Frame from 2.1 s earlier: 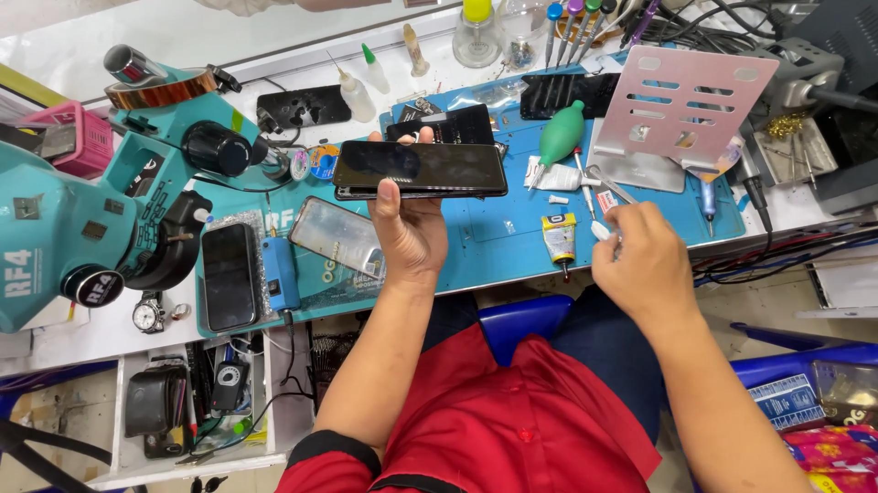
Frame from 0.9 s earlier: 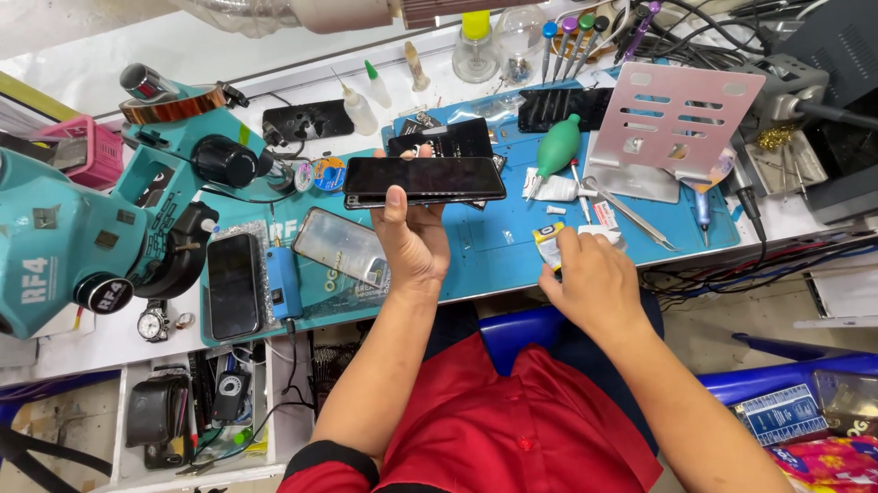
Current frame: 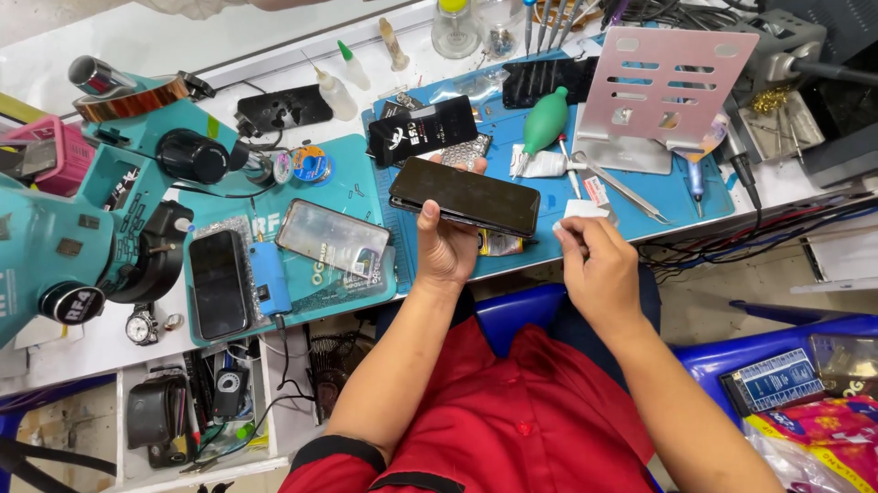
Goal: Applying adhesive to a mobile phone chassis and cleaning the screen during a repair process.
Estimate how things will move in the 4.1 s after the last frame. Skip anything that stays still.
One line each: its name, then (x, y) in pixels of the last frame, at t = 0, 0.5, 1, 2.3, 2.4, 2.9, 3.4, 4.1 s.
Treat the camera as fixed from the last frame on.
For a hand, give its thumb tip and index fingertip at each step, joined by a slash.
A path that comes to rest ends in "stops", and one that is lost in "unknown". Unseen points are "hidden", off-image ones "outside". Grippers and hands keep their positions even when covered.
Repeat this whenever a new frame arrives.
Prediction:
yellow and silver glue tube: (501, 244) (501, 244) (501, 244) (501, 244) (501, 244) (501, 244) (504, 244) (604, 182)
left hand: (431, 200)/(436, 157) (445, 198)/(446, 162) (446, 198)/(446, 162) (448, 199)/(445, 163) (448, 199)/(446, 163) (447, 196)/(447, 162) (448, 194)/(446, 161) (440, 191)/(434, 144)
right hand: (559, 231)/(562, 229) (556, 247)/(556, 247) (555, 248)/(555, 247) (558, 247)/(553, 245) (558, 247)/(553, 246) (538, 238)/(543, 232) (533, 242)/(540, 250) (651, 175)/(658, 177)

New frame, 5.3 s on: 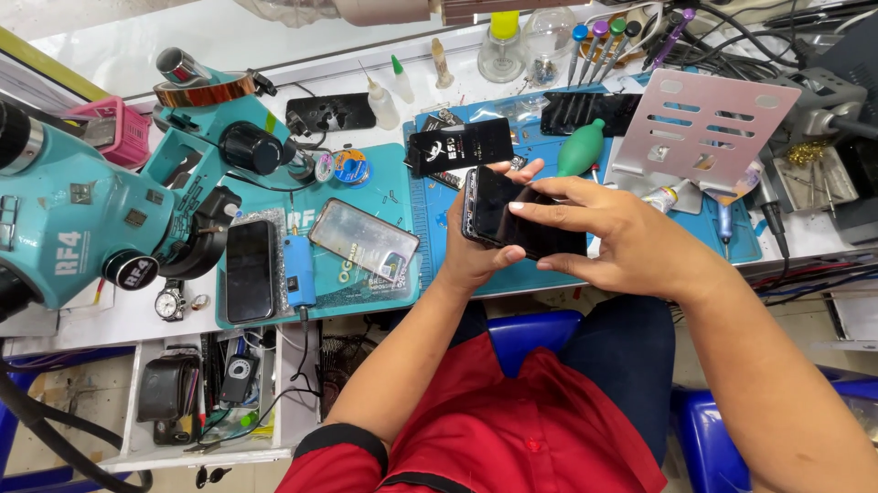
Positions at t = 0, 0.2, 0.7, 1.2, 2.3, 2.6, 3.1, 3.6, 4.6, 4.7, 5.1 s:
black smartphone under repair: (524, 215) (524, 215) (526, 217) (525, 217) (515, 209) (494, 198) (507, 221) (518, 238) (497, 171) stops
left hand: (519, 251)/(510, 170) (519, 253)/(512, 167) (521, 252)/(512, 166) (518, 251)/(508, 166) (443, 172)/(517, 169) (433, 162)/(492, 151) (442, 192)/(520, 164) (533, 232)/(546, 195) (503, 190)/(497, 165) (502, 182)/(495, 158) (512, 176)/(502, 154)
right hand: (544, 266)/(511, 212) (543, 266)/(509, 214) (543, 267)/(509, 215) (541, 267)/(506, 218) (643, 205)/(539, 207) (675, 204)/(588, 191) (677, 206)/(668, 220) (605, 215)/(608, 189) (573, 208)/(561, 192) (570, 219)/(557, 199) (541, 219)/(554, 195)

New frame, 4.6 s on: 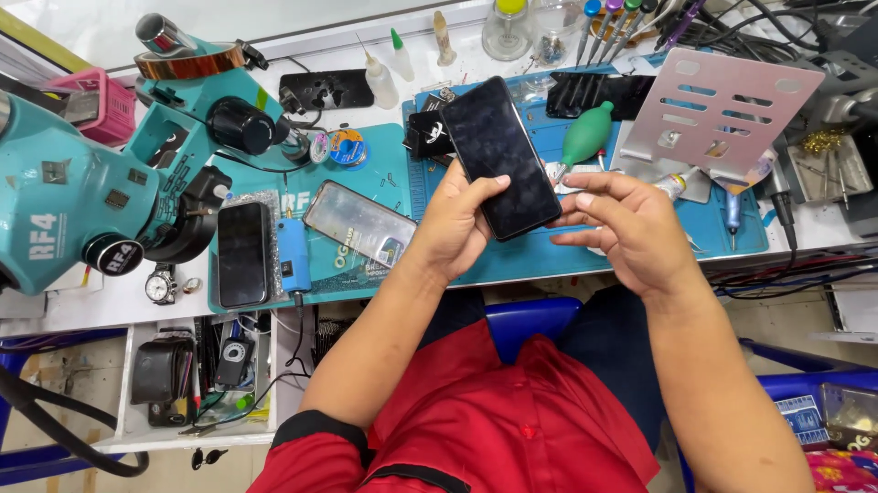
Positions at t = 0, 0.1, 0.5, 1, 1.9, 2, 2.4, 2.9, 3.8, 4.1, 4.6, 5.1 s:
black smartphone under repair: (499, 157) (499, 155) (504, 157) (510, 156) (526, 186) (527, 189) (455, 196) (352, 223) (398, 165) (400, 165) (400, 165) (427, 166)
crumpled white tissue: (611, 237) (611, 237) (611, 237) (611, 237) (611, 237) (611, 237) (611, 237) (611, 237) (611, 237) (599, 232) (503, 247) (503, 247)
translucent needle-tip squeeze bottle: (381, 85) (381, 85) (381, 85) (381, 85) (381, 85) (381, 85) (381, 85) (376, 78) (524, 191) (524, 191) (524, 191) (598, 239)
left hand: (506, 178)/(499, 151) (505, 170)/(498, 144) (516, 164)/(506, 141) (521, 163)/(511, 142) (520, 186)/(532, 149) (524, 191)/(536, 148) (481, 222)/(439, 143) (386, 245)/(313, 178) (424, 178)/(362, 125) (423, 181)/(348, 121) (423, 177)/(350, 123) (453, 180)/(391, 123)
right hand: (578, 198)/(566, 181) (575, 210)/(561, 189) (545, 209)/(559, 185) (550, 202)/(566, 183) (554, 255)/(576, 233) (553, 257)/(575, 236) (552, 227)/(539, 204) (374, 99)/(392, 69) (626, 251)/(607, 216) (600, 250)/(601, 250) (522, 211)/(554, 162) (591, 262)/(594, 216)

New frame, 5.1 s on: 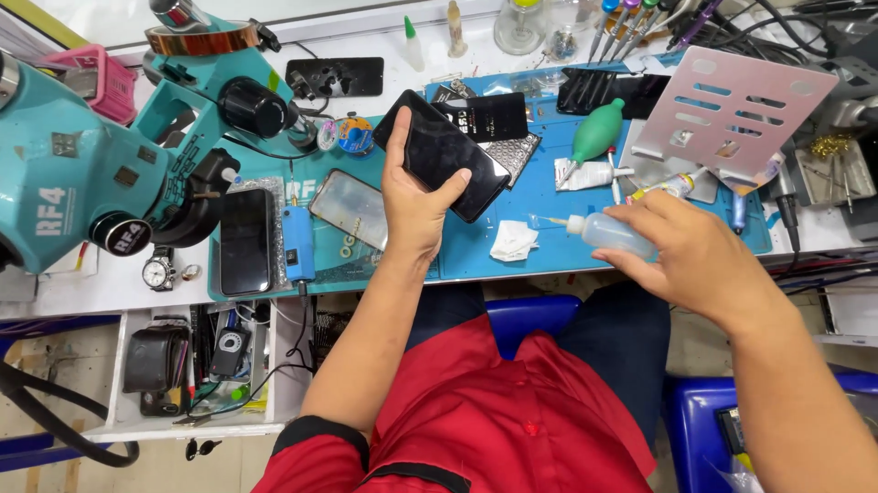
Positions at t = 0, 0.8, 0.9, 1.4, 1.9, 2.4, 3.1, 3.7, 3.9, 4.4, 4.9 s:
black smartphone under repair: (442, 156) (442, 150) (442, 148) (442, 149) (441, 148) (426, 144) (421, 137) (427, 148) (422, 145) (428, 152) (432, 149)
crumpled white tissue: (513, 241) (513, 241) (513, 241) (513, 241) (513, 241) (513, 241) (513, 241) (540, 153) (505, 160) (495, 181) (493, 190)
translucent needle-tip squeeze bottle: (613, 234) (622, 262) (624, 264) (625, 269) (639, 276) (615, 247) (552, 169) stops
left hand: (467, 170)/(406, 111) (470, 166)/(406, 104) (470, 164)/(405, 103) (470, 163)/(405, 103) (467, 162)/(402, 101) (450, 161)/(373, 96) (448, 151)/(370, 93) (455, 163)/(355, 101) (454, 159)/(347, 102) (458, 164)/(351, 119) (458, 156)/(357, 118)
right hand: (604, 257)/(609, 211) (615, 280)/(629, 256) (616, 283)/(631, 258) (614, 288)/(628, 263) (625, 296)/(643, 271) (586, 264)/(595, 229) (515, 232)/(538, 207) (531, 159)/(545, 166) (505, 172)/(512, 167) (497, 174)/(507, 178) (494, 185)/(504, 187)

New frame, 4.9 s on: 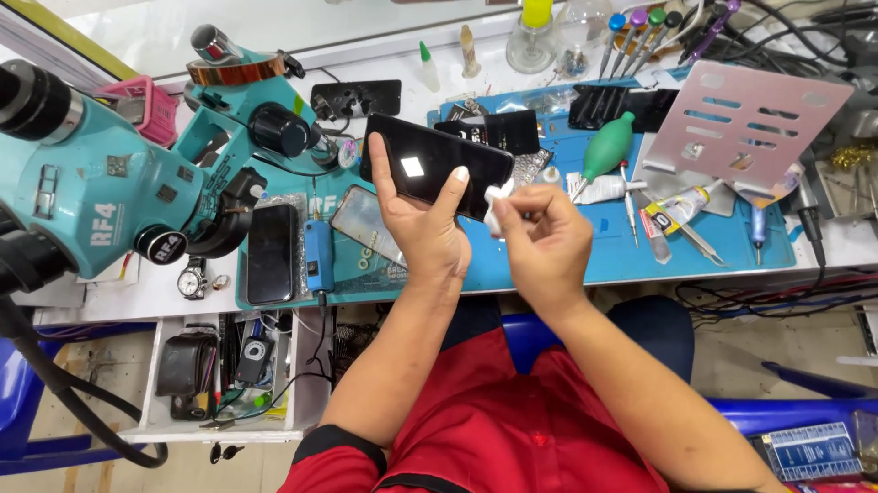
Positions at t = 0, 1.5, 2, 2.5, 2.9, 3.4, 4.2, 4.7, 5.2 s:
black smartphone under repair: (438, 167) (491, 221) (502, 212) (446, 167) (436, 172) (435, 172) (422, 184) stops
crumpled white tissue: (497, 205) (517, 194) (517, 171) (490, 231) (496, 207) (469, 206) (489, 180) (478, 216) (471, 224)
left hand: (462, 174)/(368, 140) (519, 253)/(471, 163) (526, 249)/(477, 156) (474, 180)/(377, 128) (465, 182)/(362, 144) (462, 178)/(363, 153) (448, 185)/(353, 154) (444, 183)/(359, 158) (440, 183)/(356, 158)
right hand: (497, 200)/(507, 202) (519, 193)/(527, 197) (520, 172)/(527, 170) (483, 231)/(491, 247) (491, 206)/(504, 218) (463, 209)/(459, 225) (490, 178)/(504, 180) (478, 212)/(495, 221) (465, 222)/(483, 230)

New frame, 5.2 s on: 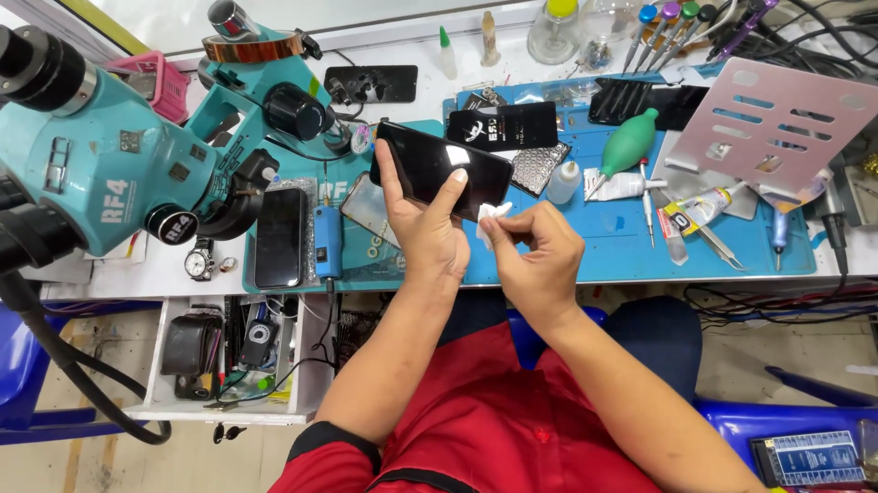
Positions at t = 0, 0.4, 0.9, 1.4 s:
black smartphone under repair: (442, 171) (451, 188) (445, 159) (442, 151)
crumpled white tissue: (491, 218) (532, 160) (500, 231) (500, 231)
left hand: (461, 174)/(376, 144) (475, 193)/(384, 149) (467, 158)/(381, 118) (455, 150)/(385, 116)
right hand: (485, 215)/(502, 225) (533, 159)/(543, 167) (551, 194)/(535, 144) (699, 277)/(687, 271)

